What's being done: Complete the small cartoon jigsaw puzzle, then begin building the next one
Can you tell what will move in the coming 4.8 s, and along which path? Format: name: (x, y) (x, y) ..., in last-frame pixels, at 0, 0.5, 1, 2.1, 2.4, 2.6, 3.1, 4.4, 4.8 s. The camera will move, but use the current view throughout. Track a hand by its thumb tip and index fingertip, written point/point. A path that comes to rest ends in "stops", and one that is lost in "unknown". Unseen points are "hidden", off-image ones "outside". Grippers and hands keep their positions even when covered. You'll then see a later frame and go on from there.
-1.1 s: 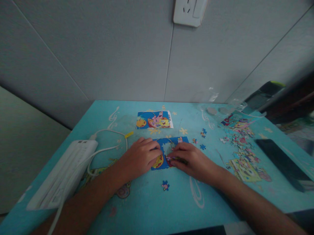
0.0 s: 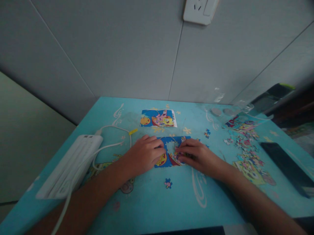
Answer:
blue jigsaw piece with pink patch: (168, 183) (168, 183) (168, 183) (168, 183) (168, 183) (168, 181) (169, 182) (177, 145) (179, 148)
right hand: (180, 158)/(175, 155) (177, 160)/(172, 159) (176, 162)/(171, 156) (176, 159)/(172, 160) (173, 186)/(167, 179) (170, 191)/(166, 180) (172, 192)/(170, 184) (181, 146)/(175, 141) (183, 148)/(178, 149)

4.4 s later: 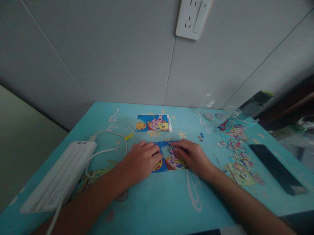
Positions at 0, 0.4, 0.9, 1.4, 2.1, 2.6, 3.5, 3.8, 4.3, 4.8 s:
blue jigsaw piece with pink patch: (172, 149) (174, 152) (176, 153) (174, 154) (169, 154) (168, 155) (192, 135) stops
right hand: (176, 150)/(170, 146) (178, 152)/(174, 153) (179, 152)/(173, 153) (175, 157)/(173, 156) (170, 158)/(169, 154) (171, 158)/(170, 155) (202, 134)/(200, 133) (208, 134)/(206, 132) (202, 137)/(202, 136) (198, 136)/(193, 128)

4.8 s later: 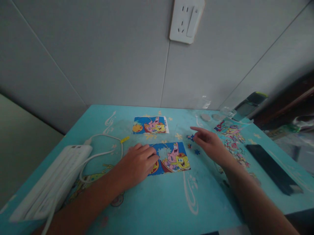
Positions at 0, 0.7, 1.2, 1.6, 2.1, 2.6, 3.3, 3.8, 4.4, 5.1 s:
blue jigsaw piece with pink patch: (188, 137) (188, 137) (188, 137) (188, 137) (188, 137) (188, 137) (188, 137) (188, 137) (174, 145) (169, 148)
plain blue jigsaw piece: (193, 137) (165, 158) (165, 158) (168, 157) (175, 148) (175, 148) (168, 185) stops
right hand: (194, 138)/(190, 129) (167, 163)/(167, 158) (167, 162)/(165, 157) (172, 157)/(172, 158) (177, 149)/(173, 144) (176, 149)/(172, 146) (168, 190)/(163, 185) (190, 137)/(191, 136) (178, 145)/(175, 146) (172, 148)/(169, 148)

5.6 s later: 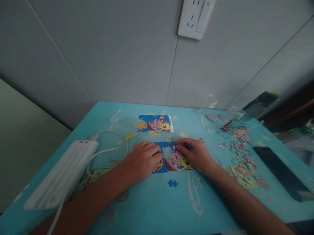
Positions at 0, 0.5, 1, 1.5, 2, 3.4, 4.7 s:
blue jigsaw piece with multicoloured detail: (202, 140) (202, 140) (202, 140) (202, 140) (202, 141) (178, 148) (170, 151)
left hand: (159, 160)/(162, 160) (159, 160)/(162, 159) (159, 160)/(163, 159) (161, 160)/(162, 159) (159, 160)/(162, 158) (160, 160)/(162, 158) (162, 153)/(160, 154)
right hand: (178, 147)/(175, 144) (177, 149)/(174, 149) (176, 148)/(173, 149) (174, 155)/(172, 153) (203, 139)/(201, 135) (180, 149)/(179, 146) (172, 151)/(170, 151)

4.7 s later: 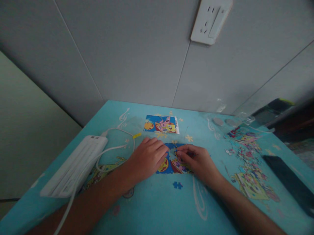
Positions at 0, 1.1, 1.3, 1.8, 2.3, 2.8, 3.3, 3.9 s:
blue jigsaw piece with multicoloured detail: (176, 152) (171, 153) (170, 153) (169, 155) (169, 154) hidden hidden hidden
left hand: (168, 154)/(166, 154) (167, 161)/(165, 158) (168, 161)/(168, 158) (168, 163)/(168, 162) (169, 163)/(167, 163) (169, 163)/(171, 161) stops
right hand: (178, 153)/(176, 153) (174, 156)/(172, 156) (174, 157)/(169, 154) (174, 157)/(168, 155) (174, 158)/(168, 155) (189, 158)/(184, 158) (185, 186)/(183, 185) (183, 189)/(178, 189)

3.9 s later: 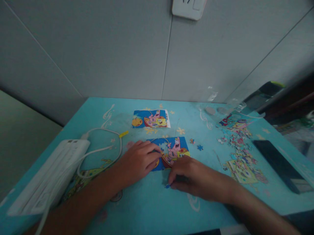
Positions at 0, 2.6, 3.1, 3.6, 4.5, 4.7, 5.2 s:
red, yellow and blue jigsaw piece: (192, 141) (190, 141) (189, 141) (166, 148) (164, 150) (163, 151) hidden
right hand: (174, 185)/(168, 186) (193, 142)/(191, 138) (191, 141)/(190, 142) (170, 150)/(167, 151) (170, 151)/(166, 153) (170, 151)/(166, 153) (196, 138)/(193, 137)

